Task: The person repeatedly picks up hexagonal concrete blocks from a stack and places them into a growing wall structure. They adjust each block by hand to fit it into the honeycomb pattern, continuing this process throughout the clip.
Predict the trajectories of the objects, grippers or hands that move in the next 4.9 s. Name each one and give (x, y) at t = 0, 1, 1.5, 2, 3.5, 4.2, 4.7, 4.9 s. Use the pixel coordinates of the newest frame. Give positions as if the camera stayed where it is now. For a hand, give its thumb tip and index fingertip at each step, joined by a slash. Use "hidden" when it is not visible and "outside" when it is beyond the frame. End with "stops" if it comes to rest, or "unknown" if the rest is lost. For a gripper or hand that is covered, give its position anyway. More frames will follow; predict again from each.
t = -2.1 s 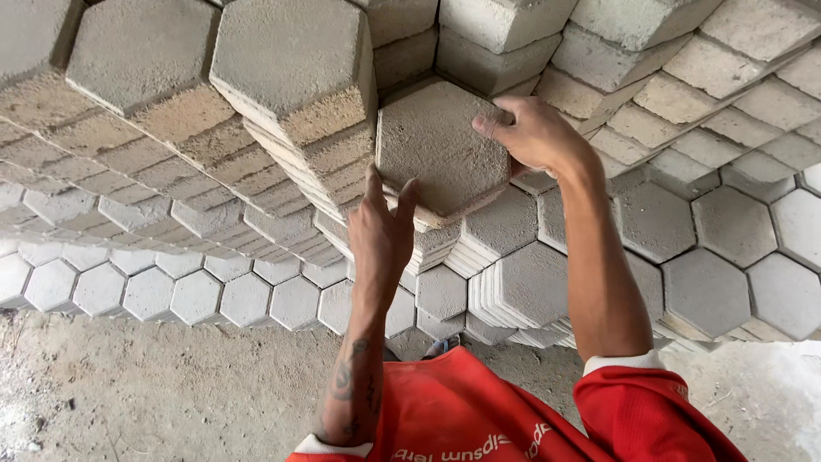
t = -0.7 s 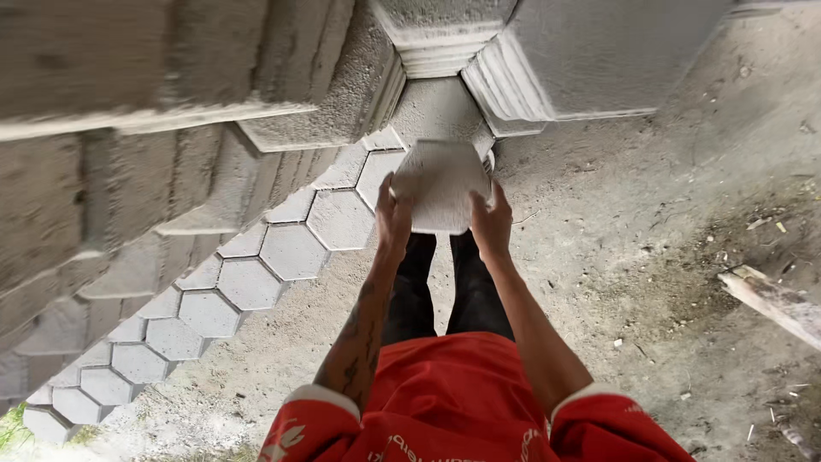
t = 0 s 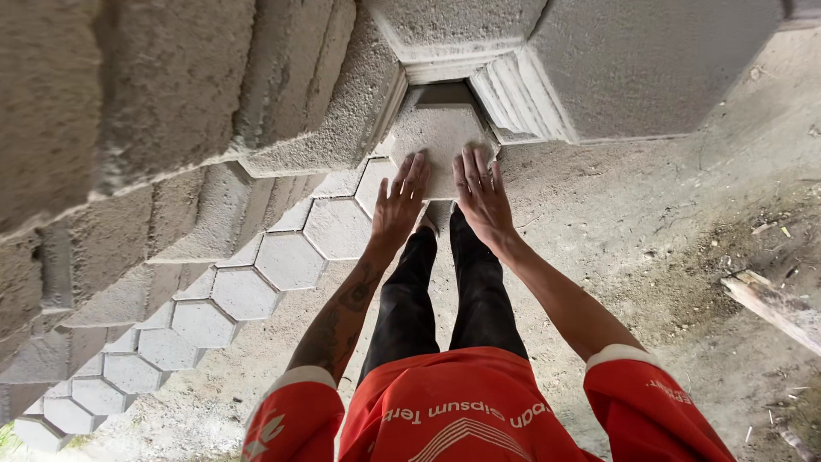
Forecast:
gray hexagonal concrete block: hidden outside outside hidden hidden outside (417, 269) (446, 247)
left hand: (419, 202)/(428, 166) (416, 213)/(405, 178) (204, 270)/(165, 196) unknown
right hand: (465, 189)/(454, 158) (465, 203)/(459, 167) (406, 56)/outside unknown

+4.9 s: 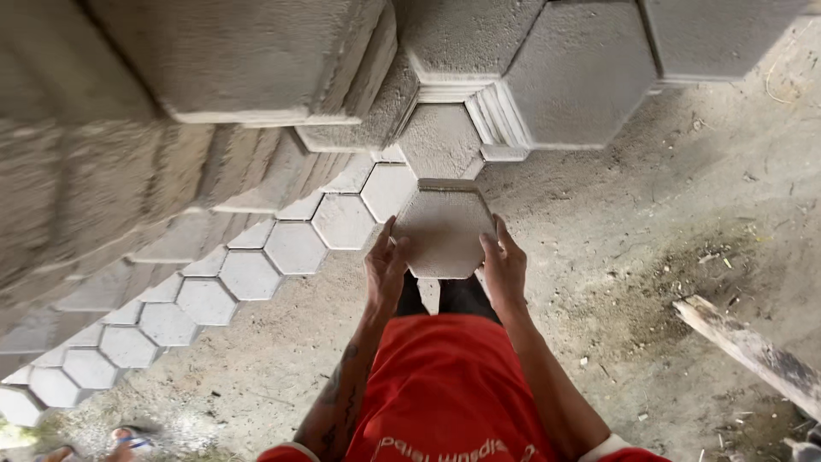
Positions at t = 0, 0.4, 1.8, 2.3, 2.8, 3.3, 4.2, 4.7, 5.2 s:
gray hexagonal concrete block: (444, 231) (441, 168) (441, 140) (441, 140) (441, 140) (441, 140) (441, 140) (441, 140) hidden
gray hexagonal concrete block: (237, 49) (237, 49) (237, 49) (237, 49) (286, 106) (288, 84) (410, 229) (446, 208) (445, 168)
left hand: (399, 239)/(390, 219) (417, 178)/(400, 153) (410, 191)/(404, 166) (314, 246)/(316, 218) (230, 280)/(207, 209) (263, 195)/(172, 166) (379, 286)/(331, 251) (430, 219)/(400, 193) (428, 217)/(419, 178)
right hand: (484, 232)/(496, 213) (470, 171)/(483, 155) (450, 188)/(458, 159) outside (406, 236)/(396, 222) (343, 105)/outside (461, 260)/(485, 202) (472, 223)/(489, 198) (453, 200)/(492, 165)

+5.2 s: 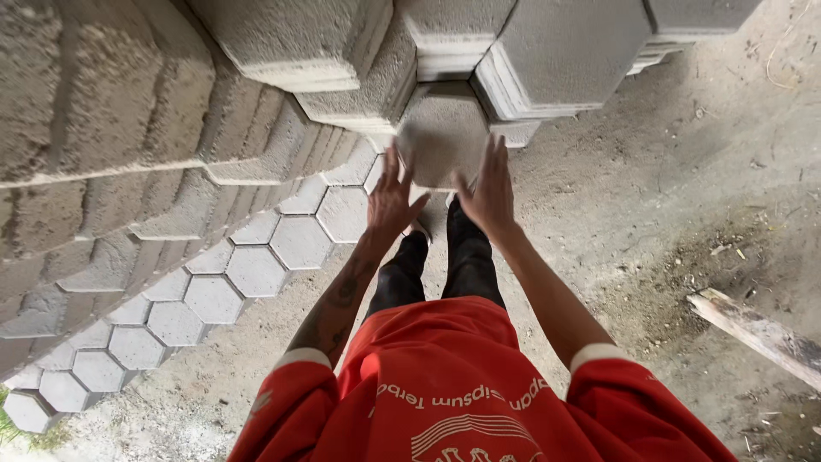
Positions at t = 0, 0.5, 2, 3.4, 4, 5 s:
gray hexagonal concrete block: (443, 139) (446, 117) (409, 149) hidden hidden hidden
gray hexagonal concrete block: (293, 26) (293, 26) (317, 40) (446, 145) (447, 137) (429, 128)
left hand: (429, 192)/(417, 150) (433, 173)/(433, 136) (286, 122)/(228, 86) (422, 161)/(397, 136) (428, 197)/(434, 160) (346, 152)/(350, 133)
right hand: (452, 169)/(490, 133) (473, 154)/(465, 125) outside (486, 140)/(502, 130) (461, 194)/(460, 150) outside

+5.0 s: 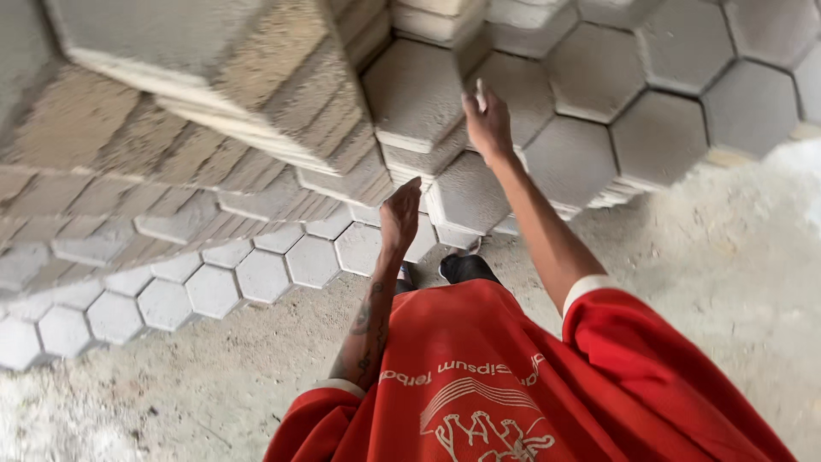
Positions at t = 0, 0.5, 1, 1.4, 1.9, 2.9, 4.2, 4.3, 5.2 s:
gray hexagonal concrete block: (413, 90) (427, 125) (427, 129) (452, 170) (481, 211) (490, 183) stops
left hand: (415, 190)/(418, 180) (411, 161)/(387, 152) (418, 165)/(391, 153) (431, 188)/(403, 172) (450, 188)/(453, 195) (471, 226)/(483, 196) (529, 120)/(527, 114) (556, 112)/(551, 107) (596, 129)/(592, 93)
right hand: (466, 94)/(479, 79) (452, 164)/(462, 160) (439, 81)/(448, 97) (500, 149)/(504, 139) (523, 222)/(525, 217) (492, 229)/(509, 202) (590, 82)/(626, 56) (586, 87)/(610, 46) (622, 79)/(662, 33)

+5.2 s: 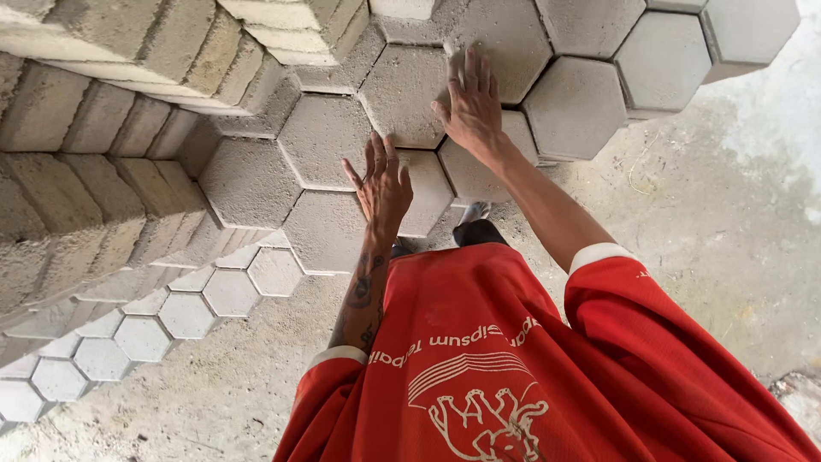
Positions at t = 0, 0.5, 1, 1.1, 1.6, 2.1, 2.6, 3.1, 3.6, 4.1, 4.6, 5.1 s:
left hand: (405, 169)/(387, 137) (472, 98)/(467, 65) (522, 29)/(522, 14) (522, 18)/(526, 1) (520, 17)/outside (523, 20)/(521, 9) (518, 23)/(523, 12) (514, 23)/(520, 5) (510, 28)/(512, 17) (510, 26)/(513, 13) (540, 40)/(541, 21) (535, 50)/(539, 25)
right hand: (432, 104)/(454, 55) (492, 87)/(526, 22) outside outside outside (594, 6)/outside outside (575, 32)/outside (543, 33)/(564, 35) (573, 49)/(587, 57) (617, 18)/outside (619, 55)/(644, 23)

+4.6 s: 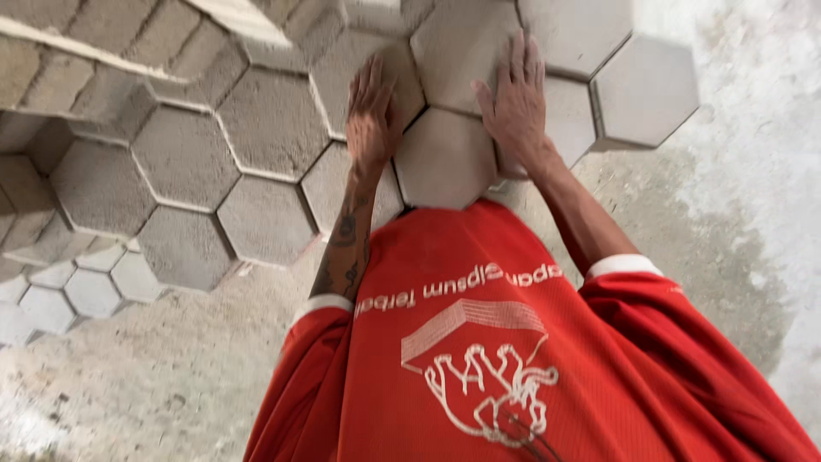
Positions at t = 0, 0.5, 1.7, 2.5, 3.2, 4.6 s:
left hand: (390, 94)/(394, 74) (391, 102)/(395, 77) (513, 65)/(511, 37) (510, 63)/(513, 37) (474, 102)/(416, 101) (318, 249)/(289, 235)
right hand: (474, 83)/(506, 40) (480, 120)/(513, 89) (596, 17)/outside (568, 24)/outside (548, 81)/(563, 42) (332, 198)/(322, 155)

